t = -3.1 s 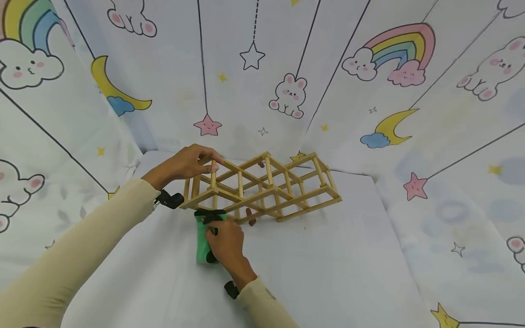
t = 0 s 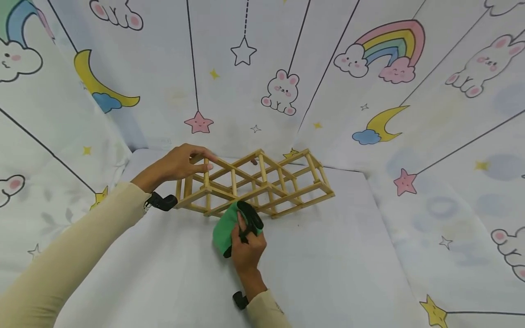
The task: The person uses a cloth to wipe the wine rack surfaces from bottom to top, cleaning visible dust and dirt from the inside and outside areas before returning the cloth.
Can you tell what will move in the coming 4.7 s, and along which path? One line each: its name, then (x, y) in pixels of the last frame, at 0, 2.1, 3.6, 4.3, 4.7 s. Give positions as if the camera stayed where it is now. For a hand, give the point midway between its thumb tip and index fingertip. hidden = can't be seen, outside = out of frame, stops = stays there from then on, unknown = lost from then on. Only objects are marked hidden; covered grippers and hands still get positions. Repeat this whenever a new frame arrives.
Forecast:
green cloth with black trim: (232, 228) hidden (314, 217) (283, 224) (293, 220)
left hand: (216, 165) (213, 165) (212, 177) stops

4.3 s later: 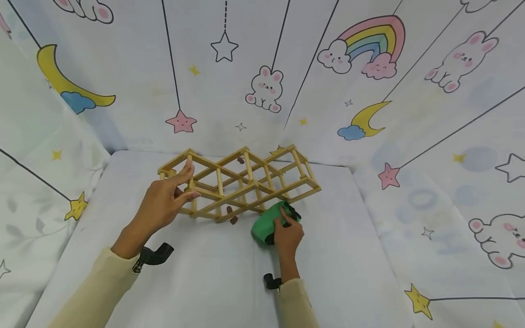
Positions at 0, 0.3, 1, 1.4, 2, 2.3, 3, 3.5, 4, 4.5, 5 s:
green cloth with black trim: (272, 223) (281, 218) (261, 231) (311, 207) (282, 221) (267, 228) (254, 228) (249, 227) (256, 230) (231, 225) (234, 229)
right hand: (280, 213) (288, 211) (273, 218) (318, 199) unknown

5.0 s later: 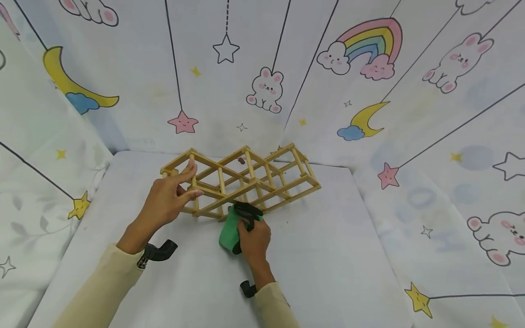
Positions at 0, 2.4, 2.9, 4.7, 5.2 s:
green cloth with black trim: (235, 228) hidden (199, 236) hidden (216, 241)

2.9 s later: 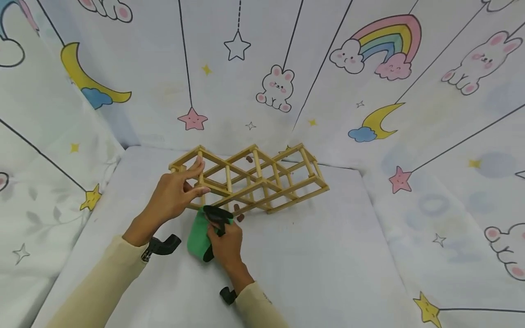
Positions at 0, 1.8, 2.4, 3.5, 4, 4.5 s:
green cloth with black trim: (204, 233) hidden (222, 239) (265, 220) (315, 183) (312, 188)

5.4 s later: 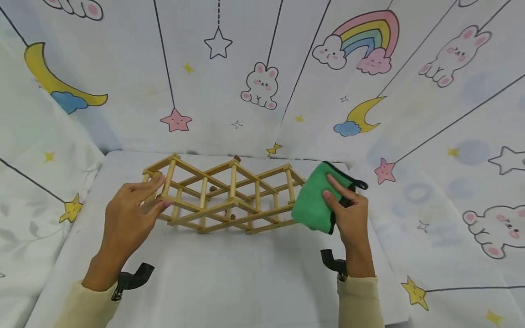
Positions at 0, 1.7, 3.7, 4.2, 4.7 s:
green cloth with black trim: (322, 197) (300, 179) (266, 163) (266, 173) (266, 176)
left hand: (169, 191) (236, 194) stops
right hand: (327, 185) (306, 172) (267, 168) (267, 172) (264, 172)

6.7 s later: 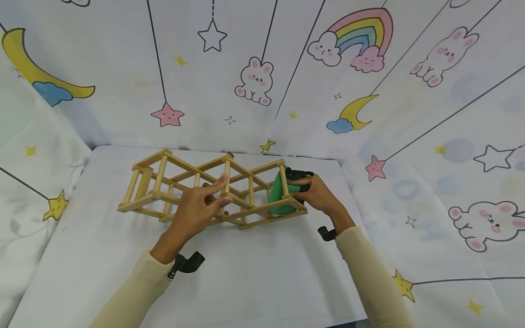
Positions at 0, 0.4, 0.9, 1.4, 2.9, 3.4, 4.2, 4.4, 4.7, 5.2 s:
green cloth with black trim: (285, 192) (271, 193) (269, 193) (265, 193) (272, 197) (290, 192) (282, 158) (256, 170) (248, 177) (256, 166)
right hand: (287, 189) (267, 189) (262, 188) (259, 189) (267, 191) (294, 185) (287, 154) (258, 164) (240, 176) (254, 161)

